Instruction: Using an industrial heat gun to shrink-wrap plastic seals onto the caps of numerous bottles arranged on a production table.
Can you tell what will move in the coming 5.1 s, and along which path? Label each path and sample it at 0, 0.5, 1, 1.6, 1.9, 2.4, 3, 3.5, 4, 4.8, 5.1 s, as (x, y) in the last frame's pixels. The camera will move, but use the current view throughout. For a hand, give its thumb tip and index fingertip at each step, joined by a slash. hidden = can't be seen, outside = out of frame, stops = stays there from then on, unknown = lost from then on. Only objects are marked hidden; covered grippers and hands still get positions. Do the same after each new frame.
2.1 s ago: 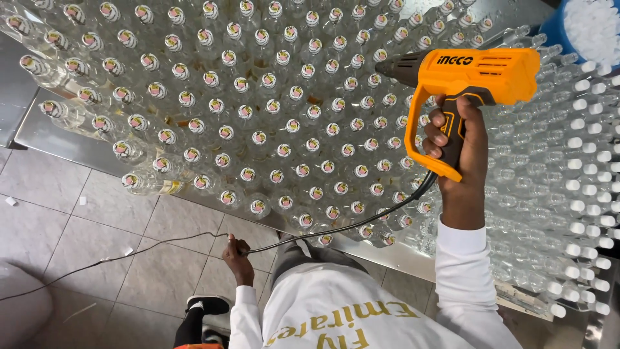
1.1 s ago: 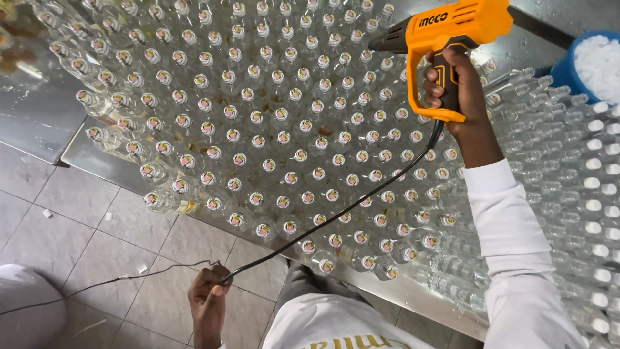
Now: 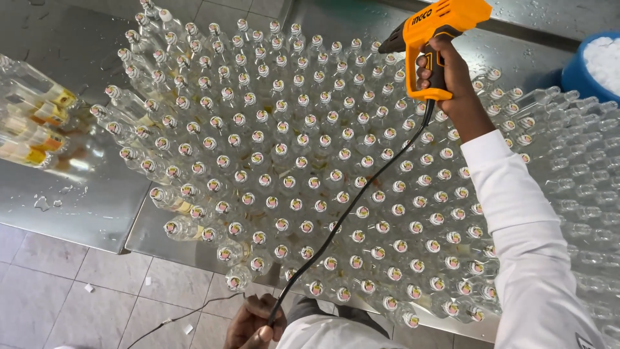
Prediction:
orange heat gun: (436, 27) (447, 11) outside outside outside outside (603, 200) (585, 168) (569, 135) (527, 102) (512, 79)
black power cord: (344, 215) (342, 207) (445, 327) outside outside outside outside (482, 331) (466, 305) (446, 279) (438, 265)
left hand: (266, 330)/(269, 319) (263, 325)/(266, 313) outside outside outside outside outside outside outside outside outside
right hand: (432, 42)/(423, 48) (443, 35)/(433, 39) outside outside outside outside/(618, 261) (594, 232)/(578, 225) (571, 199)/(559, 193) (555, 166)/(548, 162) (514, 130)/(508, 129) (499, 107)/(495, 107)

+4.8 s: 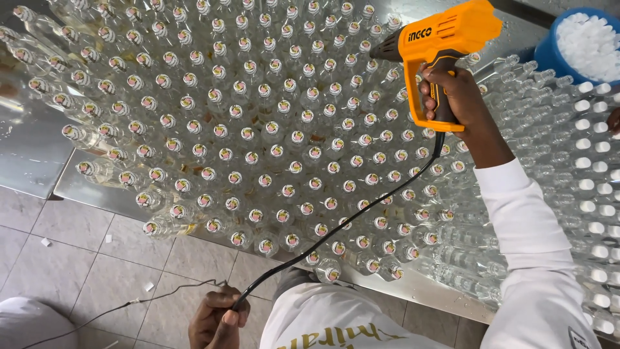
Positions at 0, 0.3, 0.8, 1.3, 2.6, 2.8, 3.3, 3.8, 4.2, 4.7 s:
orange heat gun: (439, 41) (426, 14) outside outside (588, 232) (583, 222) (557, 196) (539, 161) (517, 135) (496, 97)
black power cord: (341, 226) (334, 211) (320, 189) (308, 176) (432, 335) (431, 331) (415, 317) (403, 304) (389, 287) (374, 261)
left hand: (231, 313)/(238, 304) (228, 312)/(232, 305) (221, 301)/(225, 296) (217, 293)/(220, 286) (315, 325)/(318, 316) (313, 330)/(315, 320) (297, 334)/(299, 324) (281, 337)/(284, 326) (268, 331)/(272, 321) (253, 319)/(257, 311)
right hand: (424, 73)/(422, 73) (413, 48)/(412, 48) (391, 12)/(398, 21) outside (563, 269)/(558, 253) (557, 256)/(551, 244) (532, 233)/(531, 222) (516, 199)/(523, 206) (497, 173)/(501, 176) (476, 137)/(473, 127)

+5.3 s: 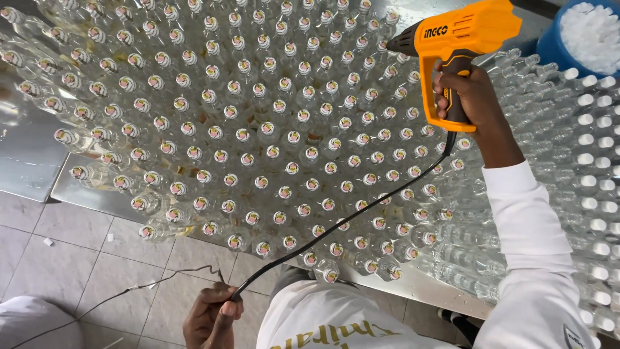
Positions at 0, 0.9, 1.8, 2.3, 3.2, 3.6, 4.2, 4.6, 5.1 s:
orange heat gun: (454, 37) outside (580, 168) (597, 199) (561, 148) (545, 122) (519, 86) (501, 64) (477, 38)
black power cord: (343, 222) (319, 182) (405, 297) (427, 307) (409, 288) (395, 271) (380, 249) (371, 232) (359, 218)
left hand: (230, 304)/(232, 294) (217, 277)/(221, 271) (262, 293)/(266, 284) (303, 310)/(305, 303) (284, 324)/(285, 312) (270, 319)/(270, 307) (261, 306)/(263, 296) (255, 299)/(256, 289) (245, 292)/(247, 283)
right hand: (437, 81)/(435, 71) (404, 23)/(406, 15) (563, 215)/(550, 197) (569, 231)/(564, 221) (536, 184)/(532, 176) (519, 159)/(515, 150) (495, 123)/(492, 117) (478, 102)/(475, 95) (457, 77)/(455, 73)

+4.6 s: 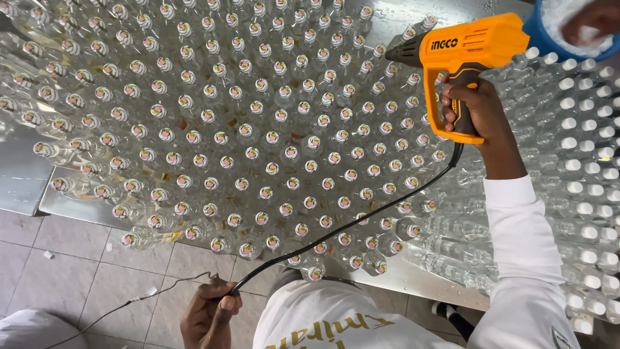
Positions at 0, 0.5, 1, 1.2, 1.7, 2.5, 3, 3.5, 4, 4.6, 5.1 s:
orange heat gun: (462, 50) (437, 26) outside outside (550, 98) (576, 149) (551, 122) (526, 84) (495, 59) (491, 22) (580, 90)
black power cord: (346, 227) (334, 213) (319, 186) (318, 184) (375, 263) (419, 294) (414, 282) (380, 245) (363, 229) (361, 202) (399, 249)
left hand: (229, 299)/(231, 289) (220, 293)/(223, 283) (212, 286)/(215, 277) (210, 284)/(213, 275) (231, 289)/(234, 281) (300, 341)/(299, 325) (299, 345)/(298, 330) (260, 316)/(261, 304) (246, 291)/(248, 281) (257, 285)/(258, 278) (263, 279)/(263, 272)
right hand: (444, 90)/(441, 83) (421, 67)/(419, 62) (403, 31)/(403, 26) (403, 28)/(404, 24) (531, 145)/(520, 133) (549, 181)/(545, 174) (528, 158)/(525, 150) (498, 119)/(500, 115) (473, 93)/(471, 90) (467, 58)/(469, 54) (555, 134)/(546, 121)

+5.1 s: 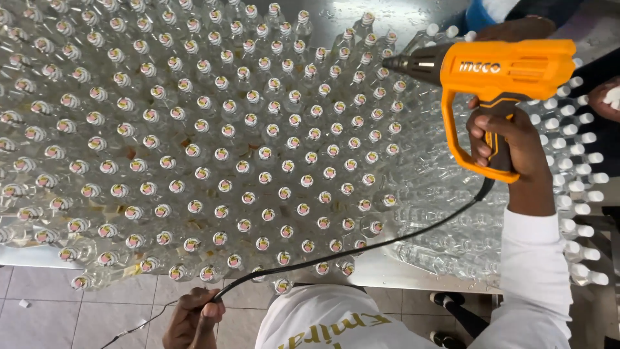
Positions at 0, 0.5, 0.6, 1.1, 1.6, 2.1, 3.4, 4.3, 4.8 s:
orange heat gun: (492, 73) (499, 107) (495, 103) (477, 81) (459, 58) (441, 23) (493, 66) (469, 30) (470, 32)
black power cord: (354, 251) (371, 255) (371, 254) (364, 244) (351, 233) (339, 212) (372, 234) (358, 213) (354, 220)
left hand: (213, 304)/(216, 296) (241, 301)/(244, 291) (243, 304)/(245, 293) (244, 310)/(246, 300) (235, 314)/(235, 303) (233, 312)/(233, 303) (250, 294)/(253, 285) (250, 306)/(253, 296) (236, 308)/(238, 301)
right hand: (477, 118)/(469, 106) (482, 145)/(477, 136) (479, 141)/(476, 132) (460, 119)/(458, 112) (443, 96)/(443, 88) (424, 62)/(424, 57) (478, 103)/(476, 97) (450, 66)/(451, 64) (450, 73)/(450, 66)

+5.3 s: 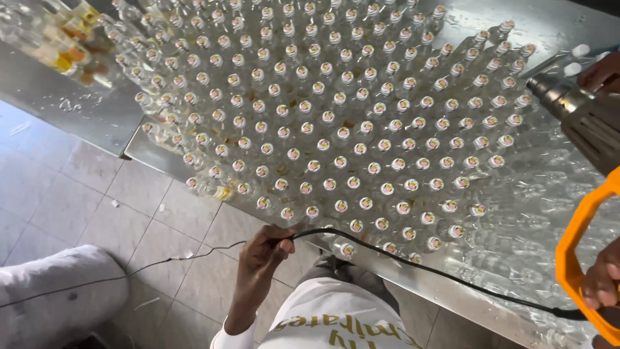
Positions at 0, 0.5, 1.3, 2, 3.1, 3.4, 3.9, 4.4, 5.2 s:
orange heat gun: (596, 145) (558, 318) outside outside (202, 181) (180, 129) (195, 72) outside outside
black power cord: (397, 258) outside outside outside (73, 256) (73, 228) (77, 162) (46, 111) (49, 91)
left hand: (287, 244)/(292, 239) (232, 343)/(241, 325) outside outside outside outside outside outside outside
right hand: outside/(607, 272) outside outside outside (187, 213)/(192, 199) (169, 164)/(174, 151) (183, 98)/(189, 90) (157, 27)/(164, 21) outside

